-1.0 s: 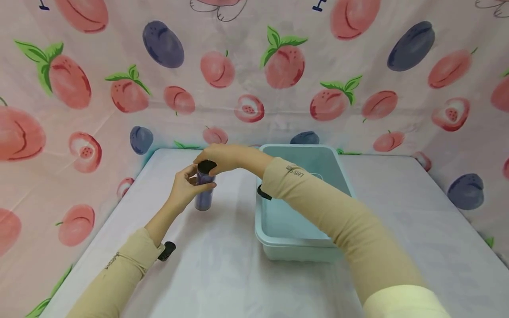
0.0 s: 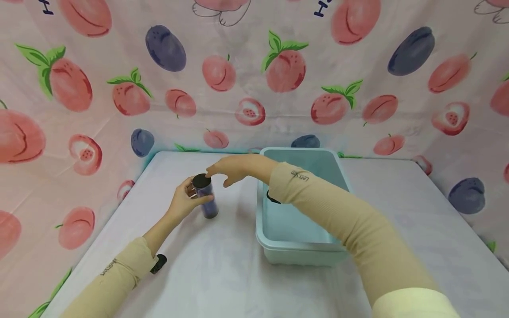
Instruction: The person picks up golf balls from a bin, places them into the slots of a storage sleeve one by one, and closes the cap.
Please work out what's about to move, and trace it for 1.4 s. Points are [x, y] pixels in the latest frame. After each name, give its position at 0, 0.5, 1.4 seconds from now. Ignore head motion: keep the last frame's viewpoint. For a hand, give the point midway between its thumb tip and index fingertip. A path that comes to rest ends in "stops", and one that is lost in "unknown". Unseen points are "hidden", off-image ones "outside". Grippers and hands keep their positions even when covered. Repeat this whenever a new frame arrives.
left hand: [209, 187] [196, 192] [195, 195]

